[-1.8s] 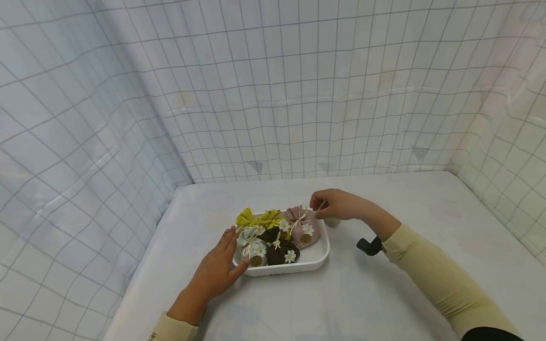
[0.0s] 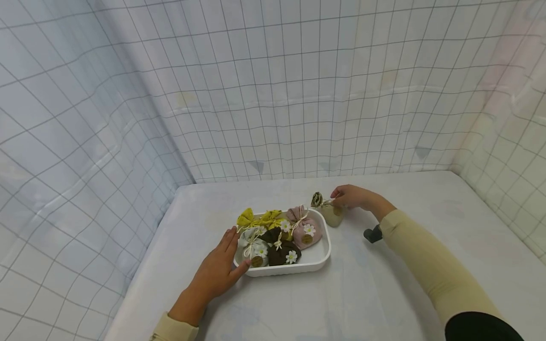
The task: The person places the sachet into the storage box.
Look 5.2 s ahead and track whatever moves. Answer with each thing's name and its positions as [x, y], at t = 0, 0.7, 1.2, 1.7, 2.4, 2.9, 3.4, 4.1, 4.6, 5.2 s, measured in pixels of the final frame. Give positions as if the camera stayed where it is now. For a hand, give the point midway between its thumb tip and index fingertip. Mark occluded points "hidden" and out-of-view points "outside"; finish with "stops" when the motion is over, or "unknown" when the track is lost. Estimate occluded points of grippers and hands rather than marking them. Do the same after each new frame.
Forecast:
beige drawstring sachet: [330, 213] [331, 214] [332, 213] [332, 213] [334, 212] [336, 209] [334, 210] [322, 218] [313, 228] [309, 239]
right hand: [323, 202] [323, 205] [324, 206] [325, 206] [327, 203] [329, 201] [328, 201] [315, 209] [307, 217] [301, 227]

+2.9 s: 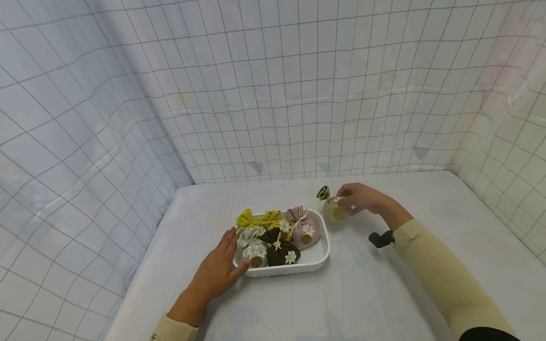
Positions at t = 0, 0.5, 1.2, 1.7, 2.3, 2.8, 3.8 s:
beige drawstring sachet: [334, 209] [333, 209] [321, 218] [312, 227] [308, 239] [305, 244] [309, 249]
right hand: [328, 202] [327, 201] [314, 209] [306, 218] [300, 227] [297, 233] [305, 234]

